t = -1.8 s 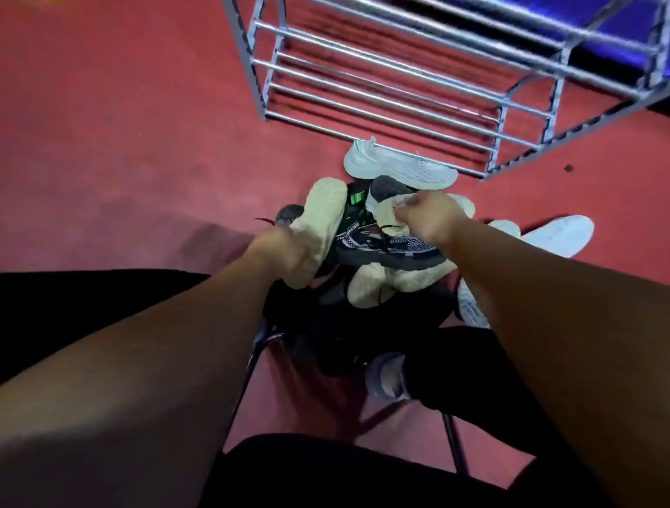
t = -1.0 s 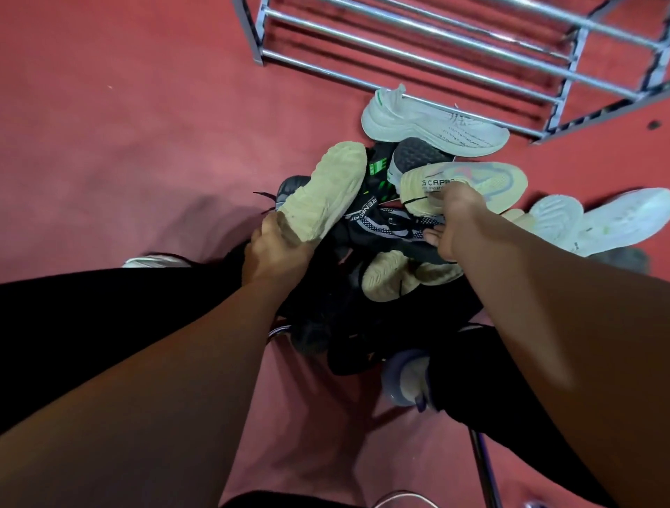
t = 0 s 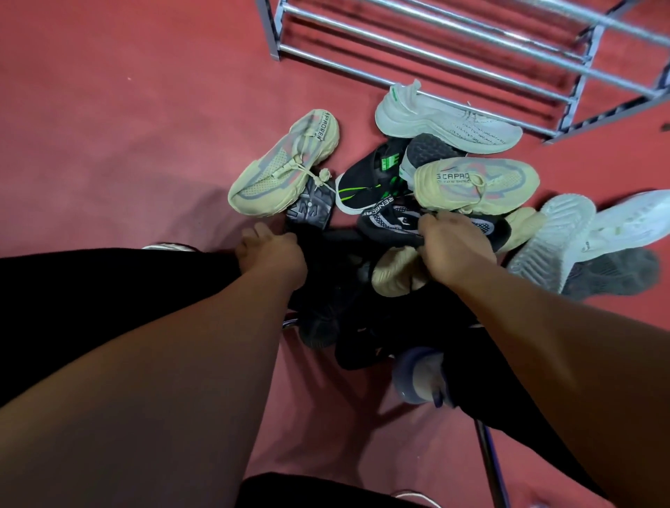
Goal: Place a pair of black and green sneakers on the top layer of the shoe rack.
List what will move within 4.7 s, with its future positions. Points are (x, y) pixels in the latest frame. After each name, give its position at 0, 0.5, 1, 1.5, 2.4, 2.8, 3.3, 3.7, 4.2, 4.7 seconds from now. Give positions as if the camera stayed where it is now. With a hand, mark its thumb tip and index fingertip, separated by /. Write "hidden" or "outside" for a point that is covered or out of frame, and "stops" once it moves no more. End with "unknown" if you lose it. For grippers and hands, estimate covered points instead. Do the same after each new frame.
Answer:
black sneaker with white mesh pattern: (325, 246) (349, 248) (348, 194) (290, 194) stops
black sneaker with white mesh pattern: (429, 226) (438, 240) (428, 229) stops
black and green sneaker: hidden hidden hidden hidden (334, 233) (329, 198) (317, 197) (320, 196) (279, 173) (261, 139)
black and green sneaker: (372, 178) (372, 178) (372, 178) (372, 178) (372, 178) (372, 178) (372, 178) (370, 187) (374, 177) (432, 149)
left hand: (290, 265)/(291, 242) (331, 252)/(316, 252) (324, 247)/(322, 255) (310, 265)/(295, 267) (282, 150)/(302, 185) (308, 231)/(314, 241) (271, 226)/(271, 228) (285, 236)/(288, 242) (236, 202)/(256, 213) (219, 136)/(238, 162)
right hand: (431, 245)/(429, 229) (456, 232)/(469, 214) (421, 216)/(419, 231) (353, 248)/(360, 248) (399, 256)/(399, 261) (433, 276)/(430, 278) (389, 152)/(389, 149) (383, 178)/(382, 156) (400, 152)/(401, 162) (489, 88)/(494, 124)

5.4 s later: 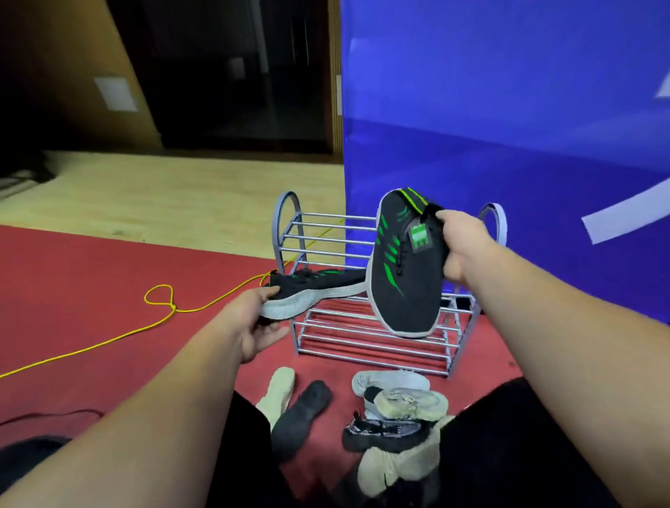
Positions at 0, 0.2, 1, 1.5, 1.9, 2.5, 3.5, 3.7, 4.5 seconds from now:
black and green sneaker: (314, 290) (316, 254) (333, 220) (313, 217) (302, 217) stops
black and green sneaker: (407, 262) (390, 254) (450, 199) (417, 211) (376, 218) (341, 213) (340, 221) stops
left hand: (283, 291)/(284, 304) (291, 260)/(297, 270) (308, 238)/(324, 244) (305, 244)/(317, 243) (304, 248)/(311, 249) (305, 238)/(305, 246) (319, 239)/(302, 233) (318, 239)/(302, 233) (311, 247)/(297, 237)
right hand: (427, 216)/(416, 218) (386, 245)/(375, 247) (429, 223)/(430, 204) (405, 240)/(401, 238) (374, 252)/(373, 250) (340, 239)/(342, 238) (339, 244)/(346, 237) (340, 245)/(349, 238) (346, 248)/(351, 237)

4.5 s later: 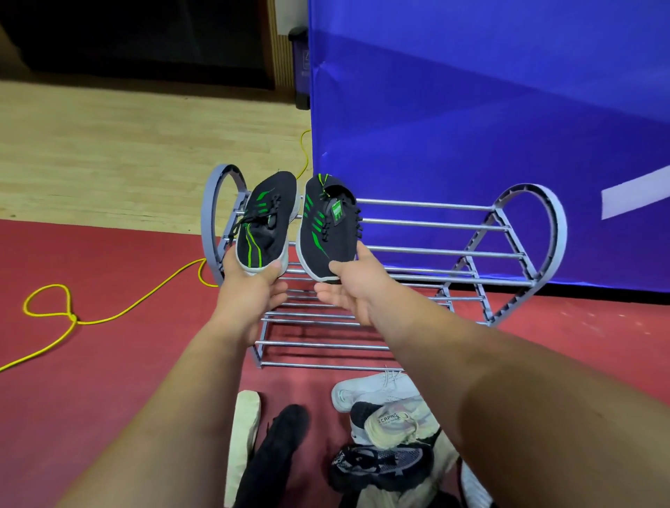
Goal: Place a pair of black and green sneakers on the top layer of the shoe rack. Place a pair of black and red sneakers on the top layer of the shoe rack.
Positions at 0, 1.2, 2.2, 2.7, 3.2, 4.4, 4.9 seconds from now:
black and green sneaker: (267, 222) (280, 220) (303, 240) hidden hidden hidden hidden
black and green sneaker: (328, 227) (341, 223) (363, 238) hidden hidden hidden hidden
black and red sneaker: hidden hidden hidden (541, 468) (541, 468) (514, 436) (512, 426)
left hand: (277, 261)/(251, 243) (294, 254)/(264, 235) (407, 385)/(379, 346) (463, 412)/(451, 390) (480, 426)/(481, 426) (496, 443)/(495, 442) (433, 435)/(437, 433)
right hand: (335, 264)/(339, 242) (350, 264)/(361, 238) (526, 344)/(528, 361) (562, 382)/(566, 387) (543, 397)/(542, 401) (547, 441)/(545, 441) (517, 446)/(504, 439)

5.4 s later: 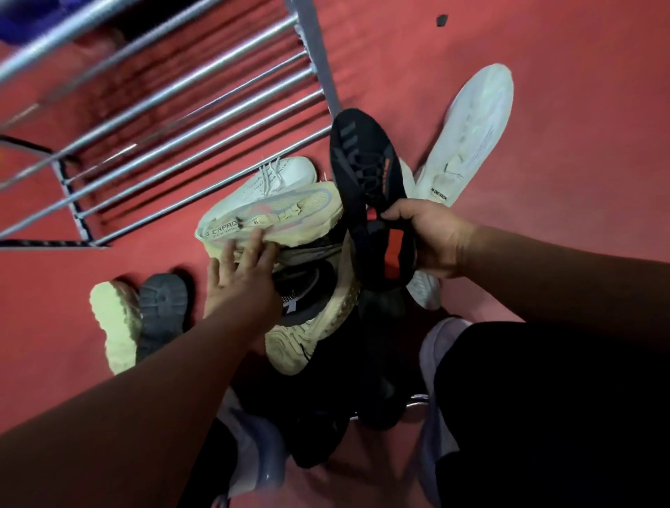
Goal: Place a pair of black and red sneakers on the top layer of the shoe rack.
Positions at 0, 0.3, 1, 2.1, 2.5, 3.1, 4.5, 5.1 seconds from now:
black sneaker with white mesh pattern: (298, 293) (298, 293) (296, 291) (262, 291) stops
black and red sneaker: (373, 197) (383, 189) (397, 189) (414, 192) (423, 193) (461, 183) (392, 183) (388, 185)
black sneaker with gray lettering and orange marks: (381, 356) (381, 356) (381, 356) (379, 368) (379, 372) (370, 250) (378, 253) (378, 253)
left hand: (267, 292)/(275, 237) (248, 300)/(240, 234) (272, 295)/(261, 273) (392, 320)/(402, 286) (382, 340)/(384, 294) (335, 205)/(310, 198) (288, 383)/(282, 378) (295, 407)/(279, 398)
right hand: (385, 218)/(368, 223) (392, 210)/(385, 212) (401, 215)/(392, 214) (428, 220)/(418, 219) (437, 213)/(424, 219) (469, 203)/(449, 203) (411, 225)/(386, 232) (411, 224)/(397, 230)

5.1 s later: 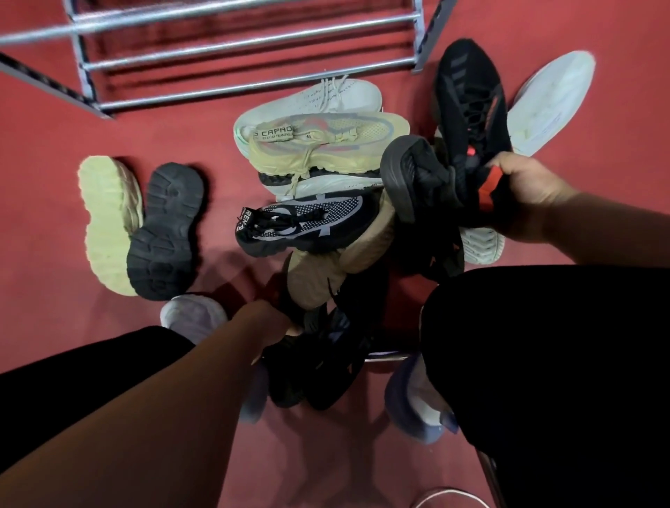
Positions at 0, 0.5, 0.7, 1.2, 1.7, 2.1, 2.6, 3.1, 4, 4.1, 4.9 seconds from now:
black and red sneaker: (474, 131) (494, 121) (565, 62) outside hidden hidden hidden hidden hidden hidden hidden
black and red sneaker: (293, 340) (262, 278) (248, 218) (112, 63) outside outside outside outside outside outside outside
left hand: (300, 336)/(281, 326) (272, 289)/(269, 291) (223, 283)/(231, 271) unknown
right hand: (483, 177)/(472, 178) (534, 113)/(522, 132) outside unknown

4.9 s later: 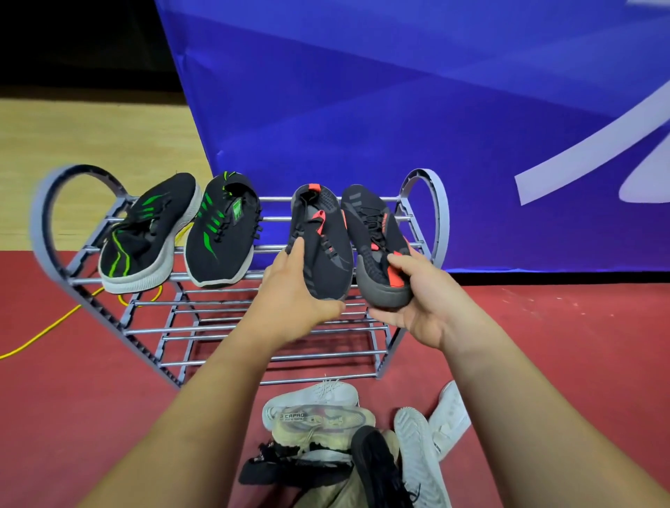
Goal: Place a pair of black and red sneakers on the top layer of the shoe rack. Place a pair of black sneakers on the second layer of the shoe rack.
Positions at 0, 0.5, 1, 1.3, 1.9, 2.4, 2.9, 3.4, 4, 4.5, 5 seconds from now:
black sneaker with white mesh pattern: (295, 469) (295, 469) (295, 469) (295, 469) (295, 469) (295, 469) (295, 469) (295, 469) (295, 469) (296, 490) (272, 488)
black and red sneaker: (376, 246) (375, 244) (378, 236) (380, 234) (377, 232) (376, 230) (374, 234) (374, 234) hidden hidden hidden
black and red sneaker: (320, 242) (317, 232) (316, 232) (316, 231) (312, 231) (312, 228) (302, 222) (302, 222) hidden hidden hidden
black sneaker with gray lettering and orange marks: (378, 468) (378, 468) (378, 468) (378, 468) (378, 468) (378, 468) (378, 468) (378, 468) (382, 483) (379, 494) (321, 467)
left hand: (347, 307)/(316, 244) (348, 291)/(313, 230) (344, 288)/(314, 231) (343, 286)/(295, 222) (340, 286)/(309, 236) (340, 281)/(305, 236) (326, 333)/(325, 305) (311, 460)/(305, 432) outside (315, 494)/outside (320, 493)/(316, 490)
right hand: (389, 259)/(381, 251) (384, 273)/(378, 260) (390, 259)/(386, 247) (391, 251)/(385, 244) (372, 277)/(380, 262) (377, 275)/(389, 255) (447, 365)/(457, 332) (432, 449)/(435, 443) outside/(383, 485) (376, 483)/(381, 485) (364, 481)/(365, 487)

